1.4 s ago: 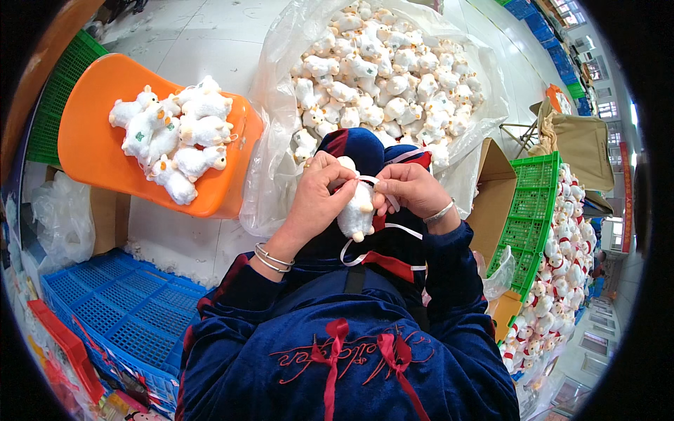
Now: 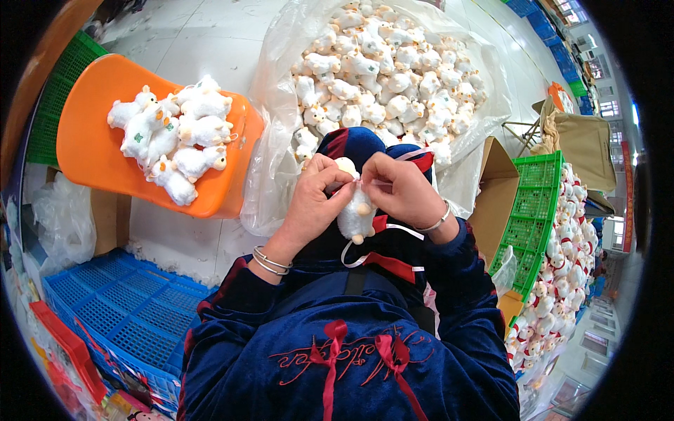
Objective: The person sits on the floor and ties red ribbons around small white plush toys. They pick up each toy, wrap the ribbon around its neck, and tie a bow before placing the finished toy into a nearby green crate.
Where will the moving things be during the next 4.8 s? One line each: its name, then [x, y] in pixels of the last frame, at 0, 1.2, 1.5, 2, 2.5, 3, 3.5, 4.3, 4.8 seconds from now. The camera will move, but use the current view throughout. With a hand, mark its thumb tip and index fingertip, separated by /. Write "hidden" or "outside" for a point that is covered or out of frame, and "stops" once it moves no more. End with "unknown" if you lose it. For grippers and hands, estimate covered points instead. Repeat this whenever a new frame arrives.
right hand: [363, 186]/[367, 182] [361, 169]/[364, 170] [357, 166]/[357, 169] [358, 168]/[357, 172] [355, 167]/[358, 167] [357, 163]/[357, 161] [355, 169]/[357, 166] [362, 180]/[360, 180] [362, 184]/[366, 178]

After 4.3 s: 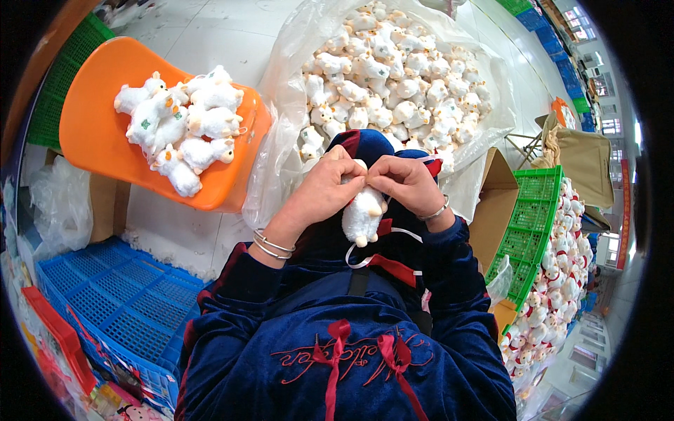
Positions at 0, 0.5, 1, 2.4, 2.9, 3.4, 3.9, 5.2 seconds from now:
red bib with pink ribbon ties: hidden hidden hidden [350, 202] [348, 201] [348, 200] [353, 194] [359, 191]
left hand: [365, 181]/[363, 178] [365, 182]/[363, 179] [363, 183]/[359, 181] [358, 190]/[357, 183] [355, 191]/[356, 182] [352, 194]/[358, 184] [351, 188]/[347, 182] [351, 197]/[354, 186]
right hand: [371, 182]/[369, 182] [371, 186]/[375, 181] [373, 189]/[374, 182] [365, 192]/[368, 183] [362, 194]/[365, 185] stops

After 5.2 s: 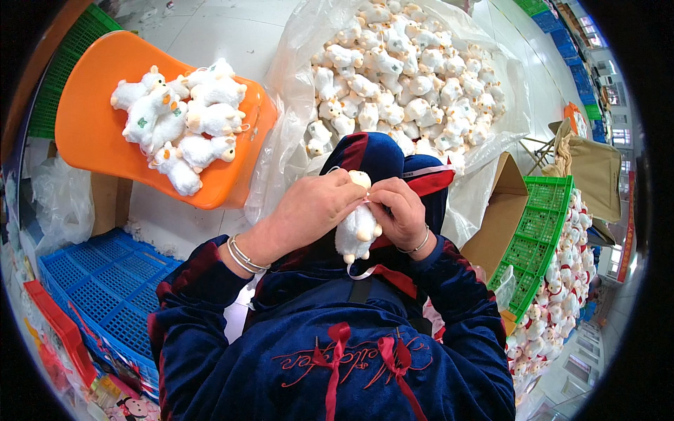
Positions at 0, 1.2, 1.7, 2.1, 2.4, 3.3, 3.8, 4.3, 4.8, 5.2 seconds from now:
small white plush toy: [356, 223] [355, 223] [355, 224] [356, 224] [355, 221] [368, 184] [366, 182] stops
left hand: [356, 205]/[359, 194] [349, 207]/[343, 205] [353, 209]/[349, 201] [349, 208]/[345, 206] [346, 212]/[339, 205] [362, 204]/[349, 190] [360, 189]/[355, 197] [352, 174]/[353, 183] [352, 177]/[357, 188] [355, 181]/[358, 192]
right hand: [367, 205]/[372, 195] [366, 208]/[367, 198] [365, 208]/[367, 200] [367, 208]/[370, 201] [369, 209]/[373, 202] [395, 200]/[393, 192] [373, 201]/[382, 189] [379, 206]/[385, 201] [386, 197]/[387, 183] [378, 193]/[378, 188]

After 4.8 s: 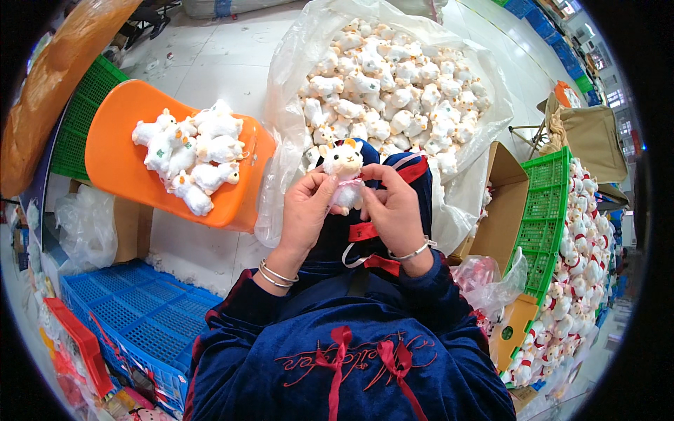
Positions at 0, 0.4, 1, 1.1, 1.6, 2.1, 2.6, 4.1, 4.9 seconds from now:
red bib with pink ribbon ties: [350, 183] [348, 183] [349, 183] [348, 183] [346, 182] [347, 185] [343, 189] [338, 189] [346, 201]
left hand: [331, 177]/[338, 186] [333, 179]/[339, 189] [332, 179]/[340, 190] [332, 179]/[340, 190] [331, 179]/[339, 188] [333, 182]/[338, 189] [341, 186]/[327, 191] [322, 181]/[325, 193] [333, 206]/[329, 203]
right hand: [362, 189]/[362, 177] [356, 187]/[355, 183] [360, 187]/[362, 181] [358, 186]/[360, 177] [355, 186]/[355, 178] [359, 177]/[357, 182] [356, 177]/[351, 185] [350, 180]/[348, 185] [358, 195]/[363, 197]

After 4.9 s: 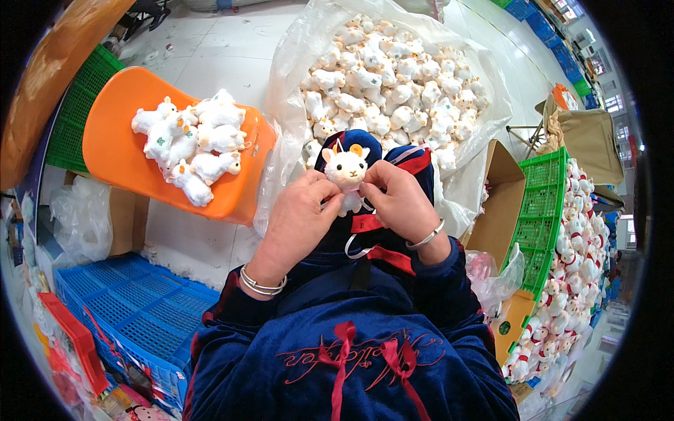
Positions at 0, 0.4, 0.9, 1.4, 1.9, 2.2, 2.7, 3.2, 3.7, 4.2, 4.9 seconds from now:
small white plush toy: [348, 179] [345, 178] [343, 171] [341, 168] stops
left hand: [338, 196]/[334, 194] [338, 188]/[336, 191] [339, 182]/[340, 187] [341, 181]/[339, 185] [344, 181]/[340, 188] [344, 181]/[341, 186] [344, 180]/[340, 187] [343, 181]/[339, 187] stops
right hand: [363, 186]/[367, 188] [361, 182]/[363, 187] [359, 179]/[356, 179] [354, 180]/[352, 177] [355, 186]/[353, 178] [356, 184]/[353, 178] [356, 184]/[352, 180] [355, 184]/[349, 179] [354, 183]/[349, 179] [358, 178]/[360, 181] [357, 171]/[358, 179]

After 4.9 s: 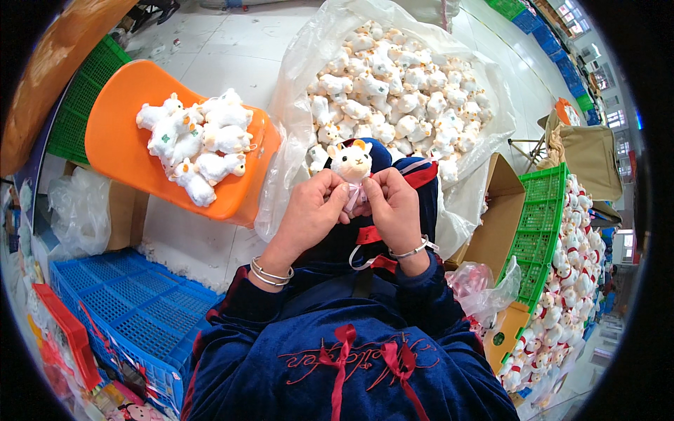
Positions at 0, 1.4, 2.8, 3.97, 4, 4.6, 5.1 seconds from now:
left hand: [347, 187]/[346, 193] [350, 192]/[344, 169] [350, 180]/[338, 164] [330, 174]/[334, 164] [330, 174]/[333, 163] [339, 177]/[340, 163] [349, 182]/[344, 163]
right hand: [365, 181]/[365, 189] [364, 183]/[363, 192] [368, 174]/[364, 188] [385, 180]/[372, 199] [385, 180]/[372, 199] [375, 185]/[367, 201] [355, 216]/[370, 175]

